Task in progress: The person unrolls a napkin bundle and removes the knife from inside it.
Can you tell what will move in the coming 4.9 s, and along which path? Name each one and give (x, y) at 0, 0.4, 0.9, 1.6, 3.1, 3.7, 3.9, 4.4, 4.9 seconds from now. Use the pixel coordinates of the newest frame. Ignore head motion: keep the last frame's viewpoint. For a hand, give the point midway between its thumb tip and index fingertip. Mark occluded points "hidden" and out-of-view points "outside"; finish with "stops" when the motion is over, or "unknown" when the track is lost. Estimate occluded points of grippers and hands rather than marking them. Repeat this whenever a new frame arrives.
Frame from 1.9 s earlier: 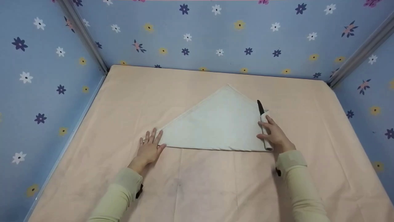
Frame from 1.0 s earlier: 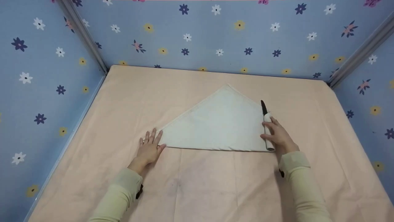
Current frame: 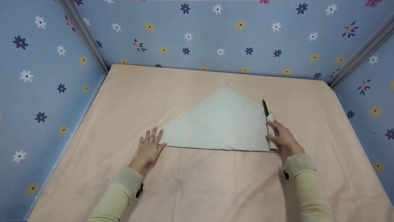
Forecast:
dark table knife: (266, 111) (267, 111) (269, 111) (271, 112) (271, 113) stops

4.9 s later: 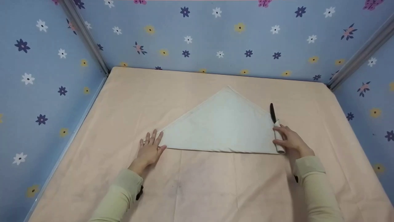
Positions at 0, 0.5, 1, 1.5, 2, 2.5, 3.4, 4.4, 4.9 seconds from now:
dark table knife: (273, 116) (274, 117) (276, 117) (277, 118) (278, 118) (279, 119) (278, 119) (281, 120) (281, 120)
right hand: (268, 132) (271, 131) (273, 131) (276, 131) (280, 132) (277, 131) (275, 133) (282, 131) (285, 131)

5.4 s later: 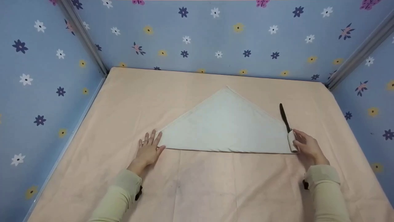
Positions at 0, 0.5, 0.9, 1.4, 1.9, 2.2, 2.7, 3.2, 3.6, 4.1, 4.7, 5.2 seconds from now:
dark table knife: (286, 121) (286, 121) (286, 120) (285, 120) (286, 121) (286, 121) (289, 122) (290, 122) (290, 122) (292, 124) stops
right hand: (289, 132) (288, 131) (284, 129) (279, 131) (281, 133) (281, 133) (284, 133) (288, 134) (290, 134) (293, 133) (297, 133) (291, 136)

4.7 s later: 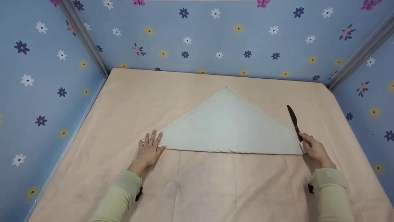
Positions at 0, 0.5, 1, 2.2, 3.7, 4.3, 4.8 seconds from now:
right hand: (297, 134) (291, 136) (292, 139) (303, 138) (310, 142) (315, 144) (316, 142)

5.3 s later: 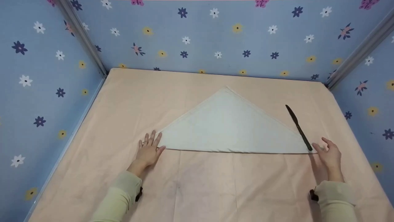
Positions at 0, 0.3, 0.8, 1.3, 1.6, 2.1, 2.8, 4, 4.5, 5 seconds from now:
right hand: (314, 137) (312, 137) (310, 136) (309, 137) (306, 140) (303, 142) (302, 145) (305, 142) (303, 141) (301, 140)

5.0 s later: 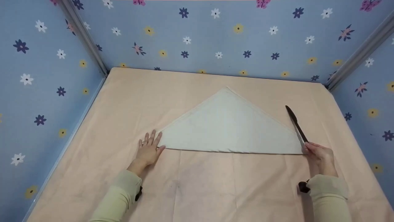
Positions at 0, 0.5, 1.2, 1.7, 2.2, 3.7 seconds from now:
dark table knife: (297, 126) (294, 121) (285, 111) (278, 105) (275, 101) (273, 104)
right hand: (301, 140) (296, 135) (285, 124) (277, 115) (273, 110) (273, 114)

